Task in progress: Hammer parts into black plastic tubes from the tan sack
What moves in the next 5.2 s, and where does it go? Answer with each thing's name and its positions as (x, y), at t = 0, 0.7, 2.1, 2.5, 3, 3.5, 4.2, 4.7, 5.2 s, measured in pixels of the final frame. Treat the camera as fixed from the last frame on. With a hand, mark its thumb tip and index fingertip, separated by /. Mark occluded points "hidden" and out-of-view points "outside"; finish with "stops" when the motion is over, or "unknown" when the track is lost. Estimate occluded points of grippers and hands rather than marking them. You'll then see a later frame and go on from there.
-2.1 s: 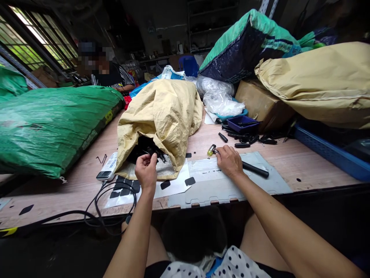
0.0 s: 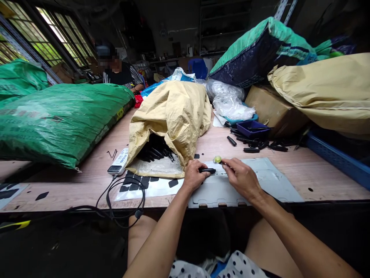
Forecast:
small hammer with yellow tip and black grip: (243, 178) (248, 169) (248, 168) (249, 167) (248, 168) (247, 168) (248, 166) (238, 180) (242, 183)
black plastic tube: hidden hidden hidden hidden (160, 158) (207, 172) stops
right hand: (224, 165)/(219, 160) (227, 157)/(225, 153) (228, 157)/(226, 154) (227, 157)/(226, 154) (228, 157)/(226, 154) (227, 157)/(226, 154) (228, 155)/(225, 151) (217, 169)/(211, 165) (221, 170)/(215, 165)

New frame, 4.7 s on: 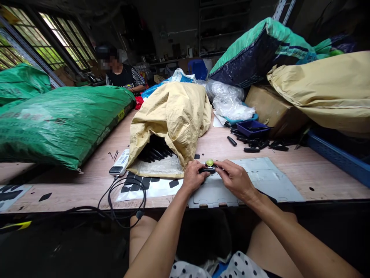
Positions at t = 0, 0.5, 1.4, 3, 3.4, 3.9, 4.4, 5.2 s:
small hammer with yellow tip and black grip: (238, 180) (243, 183) (250, 167) stops
black plastic tube: (206, 170) (207, 171) (207, 171) (209, 224) hidden hidden hidden hidden
left hand: (209, 173)/(208, 170) (208, 173)/(209, 170) (209, 173)/(208, 169) (217, 240)/(217, 236) (173, 153)/(172, 155) (186, 155)/(184, 148) (187, 166)/(188, 161) (170, 163)/(169, 159)
right hand: (218, 169)/(211, 165) (222, 170)/(215, 165) (229, 157)/(227, 154) stops

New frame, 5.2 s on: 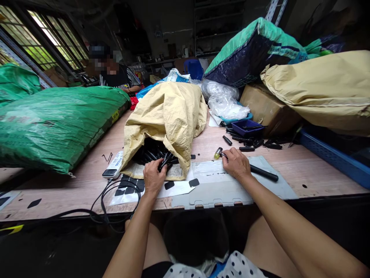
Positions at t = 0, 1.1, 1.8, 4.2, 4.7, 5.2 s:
small hammer with yellow tip and black grip: (246, 166) (245, 166) (234, 177) (244, 165) stops
black plastic tube: (162, 163) (203, 171) (202, 170) hidden hidden hidden
left hand: (165, 165)/(164, 160) (201, 173)/(203, 168) (202, 174)/(200, 170) unknown
right hand: (224, 157)/(223, 154) (224, 157)/(223, 154) (213, 166)/(207, 163) (224, 157)/(222, 155) stops

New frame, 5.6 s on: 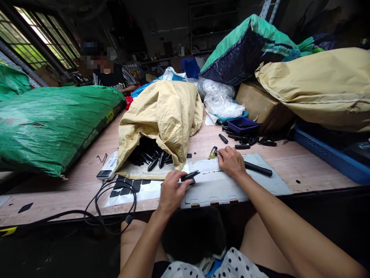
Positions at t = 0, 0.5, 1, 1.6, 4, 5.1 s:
small hammer with yellow tip and black grip: (240, 163) (240, 163) (237, 162) (229, 180) (240, 164) (239, 164)
black plastic tube: (190, 176) (201, 168) (201, 169) (199, 169) hidden hidden
left hand: (188, 178)/(187, 175) (200, 171)/(199, 167) (200, 171)/(201, 168) (201, 172)/(200, 171) unknown
right hand: (219, 155)/(218, 152) (219, 156)/(218, 153) (217, 153)/(213, 149) (207, 168)/(201, 165) (219, 156)/(219, 153) (219, 155)/(218, 152)

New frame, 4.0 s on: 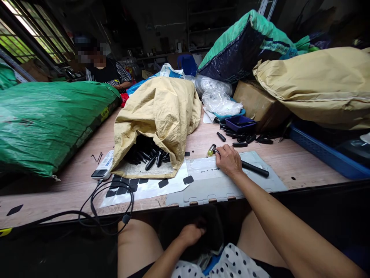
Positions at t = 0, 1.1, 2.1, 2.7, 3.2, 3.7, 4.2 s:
small hammer with yellow tip and black grip: (238, 162) (237, 162) (239, 160) (227, 177) (231, 176) (239, 163) (238, 163)
black plastic tube: (150, 163) (148, 160) (201, 167) stops
right hand: (217, 154)/(217, 151) (217, 154)/(217, 151) (221, 149)/(217, 143) (208, 165)/(201, 157) (210, 164)/(205, 157) (218, 153)/(215, 149) (218, 153)/(217, 150)

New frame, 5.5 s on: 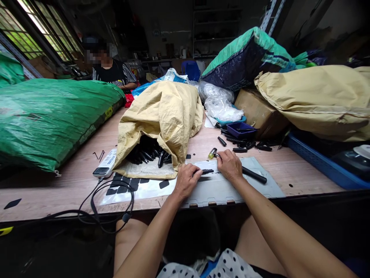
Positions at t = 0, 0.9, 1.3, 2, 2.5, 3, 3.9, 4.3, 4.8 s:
small hammer with yellow tip and black grip: (238, 168) (238, 167) (238, 168) (238, 168) (238, 168) (238, 168) (231, 187) (238, 189) (242, 170)
black plastic tube: (203, 171) (197, 227) hidden hidden hidden hidden hidden hidden hidden
black plastic tube: (161, 159) (161, 159) (168, 162) (185, 167) (202, 173) stops
left hand: (202, 171)/(202, 175) (203, 241)/(207, 235) (162, 164)/(163, 164) (183, 170)/(181, 169) (201, 175)/(200, 172) stops
right hand: (219, 157)/(218, 155) (219, 157)/(218, 155) (219, 158)/(218, 156) (219, 157)/(218, 155) (219, 157)/(218, 155) (220, 157)/(218, 154) (210, 175)/(202, 169) (217, 174)/(209, 169) (222, 160)/(218, 157)

